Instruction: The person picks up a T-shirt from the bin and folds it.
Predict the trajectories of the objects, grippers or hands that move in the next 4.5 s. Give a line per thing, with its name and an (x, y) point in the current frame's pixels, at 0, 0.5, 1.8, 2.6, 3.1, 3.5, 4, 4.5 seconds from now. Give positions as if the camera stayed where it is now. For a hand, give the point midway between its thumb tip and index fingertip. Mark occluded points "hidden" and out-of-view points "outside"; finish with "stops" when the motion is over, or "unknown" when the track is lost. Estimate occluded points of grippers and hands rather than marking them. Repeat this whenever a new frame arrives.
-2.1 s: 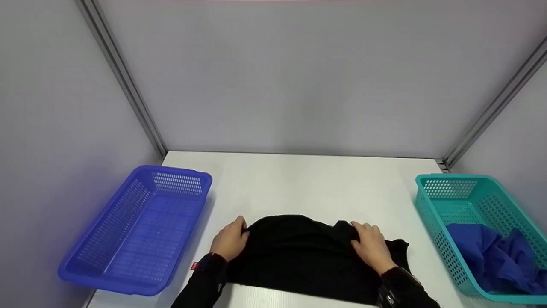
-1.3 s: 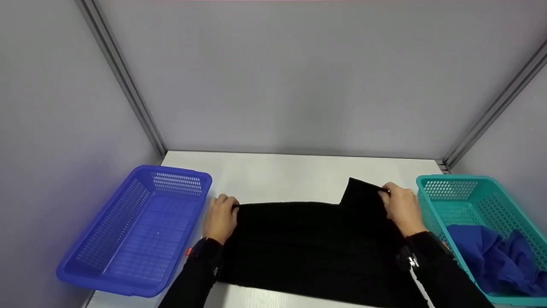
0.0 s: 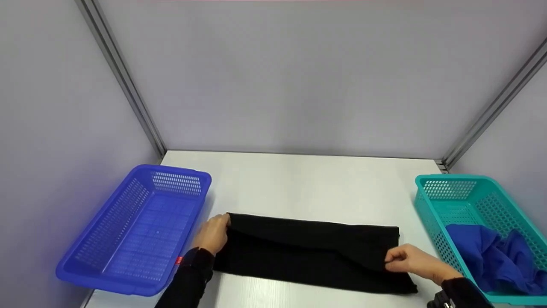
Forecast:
black T-shirt: (309, 252) (311, 254) (308, 234) (304, 223) (312, 208) (321, 204) (319, 207) (314, 203)
left hand: (224, 228) (239, 232) (270, 266) (310, 271) (300, 248) (306, 246) (302, 253) (309, 250)
right hand: (386, 267) (370, 266) (325, 237) (307, 220) (309, 246) (320, 246) (314, 258) (347, 248)

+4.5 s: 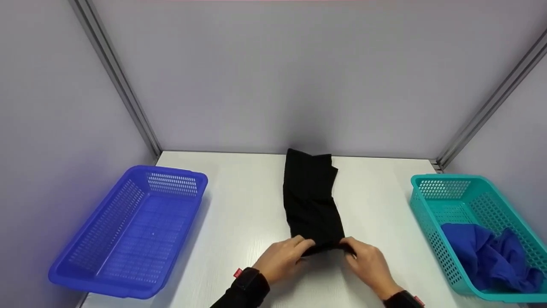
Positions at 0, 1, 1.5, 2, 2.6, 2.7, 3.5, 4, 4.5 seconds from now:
black T-shirt: (311, 204) (315, 234) (313, 233) (311, 231) (311, 233) (311, 233) (311, 238) (310, 263) (307, 264)
left hand: (306, 251) (303, 237) (292, 224) (292, 257) (286, 283) (286, 279) (283, 243) (281, 230) (276, 237)
right hand: (343, 248) (340, 240) (332, 226) (323, 263) (334, 280) (335, 279) (345, 243) (333, 232) (329, 237)

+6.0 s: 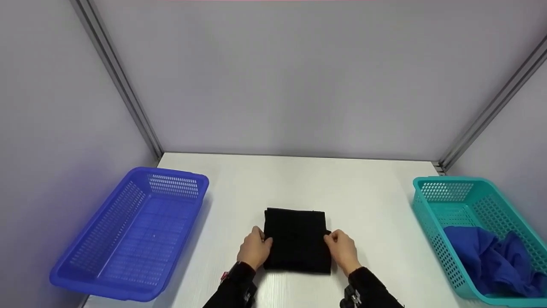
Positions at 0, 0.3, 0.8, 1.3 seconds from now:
left hand: (266, 240) (266, 257) (261, 268) (250, 244)
right hand: (325, 240) (324, 253) (327, 269) (338, 246)

